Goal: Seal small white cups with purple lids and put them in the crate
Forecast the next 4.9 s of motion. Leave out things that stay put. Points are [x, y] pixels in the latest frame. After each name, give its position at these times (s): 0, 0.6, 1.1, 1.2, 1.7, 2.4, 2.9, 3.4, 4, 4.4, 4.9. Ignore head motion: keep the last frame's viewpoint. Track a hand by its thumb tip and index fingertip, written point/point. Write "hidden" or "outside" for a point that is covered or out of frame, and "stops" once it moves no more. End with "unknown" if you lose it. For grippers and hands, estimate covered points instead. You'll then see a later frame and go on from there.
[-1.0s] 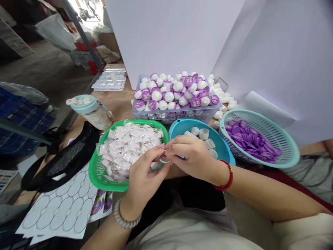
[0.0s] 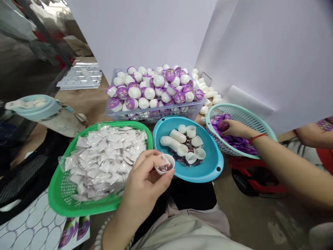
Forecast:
small white cup: [165, 164] [162, 184] [148, 194] [149, 195] [150, 192] [152, 189] [172, 82] hidden hidden hidden hidden
purple lid: [224, 126] [164, 169] [148, 188] [150, 189] [150, 181] [149, 179] [174, 76] hidden hidden hidden hidden
small white cup: hidden hidden hidden hidden hidden hidden hidden hidden [165, 140] [164, 134] [146, 168]
white sachet: hidden hidden hidden hidden hidden hidden hidden hidden [106, 166] [131, 163] [134, 174]
dark brown sachet: [164, 167] [163, 185] hidden hidden hidden hidden hidden hidden hidden hidden hidden
left hand: [170, 167]/[167, 172] [165, 178]/[158, 171] [150, 190]/[150, 169] [150, 195]/[149, 166] [151, 199]/[149, 177] [125, 188]/[139, 177] [95, 184]/[107, 169] unknown
right hand: [219, 133]/[219, 130] [168, 185]/[163, 164] [147, 202]/[133, 188] [150, 201]/[138, 186] [146, 213]/[146, 181] [152, 195]/[146, 176] [173, 81]/[171, 74] [133, 67]/[137, 67] [168, 146]/[163, 138] [165, 139]/[160, 126] [166, 152]/[166, 147]

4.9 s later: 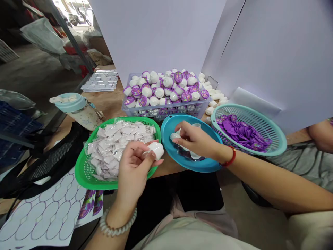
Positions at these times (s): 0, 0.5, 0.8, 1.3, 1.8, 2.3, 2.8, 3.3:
small white cup: [156, 150] [149, 158] [157, 154] [166, 157] [167, 152] [176, 151] [169, 157] [164, 158]
purple lid: hidden hidden hidden hidden hidden [190, 147] [175, 155] [164, 149]
dark brown sachet: hidden hidden [159, 154] [167, 157] [168, 153] hidden hidden hidden
left hand: [158, 151]/[149, 148] [153, 151]/[154, 143] [165, 154]/[167, 145] [165, 149]/[164, 140] [170, 148]/[164, 143] [182, 147]/[177, 140] [175, 165]/[171, 144] [167, 163]/[163, 150]
right hand: [173, 142]/[173, 139] [178, 150]/[179, 152] [164, 155]/[162, 157] [196, 156]/[190, 150] [220, 126]/[218, 127] [197, 144]/[192, 133] [179, 152]/[171, 147] [162, 169]/[162, 154]

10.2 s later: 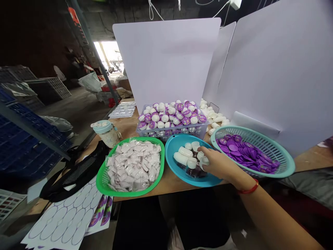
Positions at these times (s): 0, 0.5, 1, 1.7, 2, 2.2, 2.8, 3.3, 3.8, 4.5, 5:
small white cup: [203, 160] [167, 205] [167, 217] [140, 233] [135, 249] [133, 246] [165, 247] outside outside outside outside
dark brown sachet: hidden hidden hidden hidden [140, 221] [139, 222] [158, 225] [162, 233] [157, 244] [159, 248] outside
right hand: [204, 163]/[197, 150] [173, 211]/[160, 190] unknown

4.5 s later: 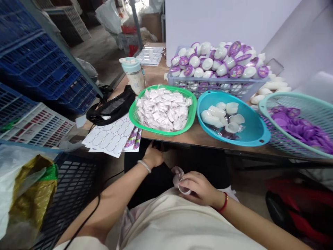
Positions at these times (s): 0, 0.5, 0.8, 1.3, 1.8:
black cable: [99, 198] [98, 215] [97, 227] [115, 184] [121, 177]

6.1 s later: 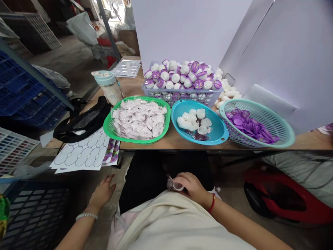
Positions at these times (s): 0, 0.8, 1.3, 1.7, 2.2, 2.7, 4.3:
small white cup: [178, 185] [169, 198] [159, 192] [159, 192] [159, 195] [162, 186] hidden
dark brown sachet: [171, 183] [168, 179] [165, 176] [166, 189] [164, 192] [162, 185] hidden
left hand: [125, 177]/[127, 175] [175, 198]/[177, 180] [162, 187]/[166, 180] [163, 188]/[165, 185] [165, 190]/[165, 188] [166, 183]/[167, 182] unknown
right hand: [174, 190]/[172, 183] [166, 205]/[166, 196] [156, 201]/[156, 186] [157, 204]/[156, 187] [160, 199]/[157, 186] [177, 182]/[174, 177] unknown

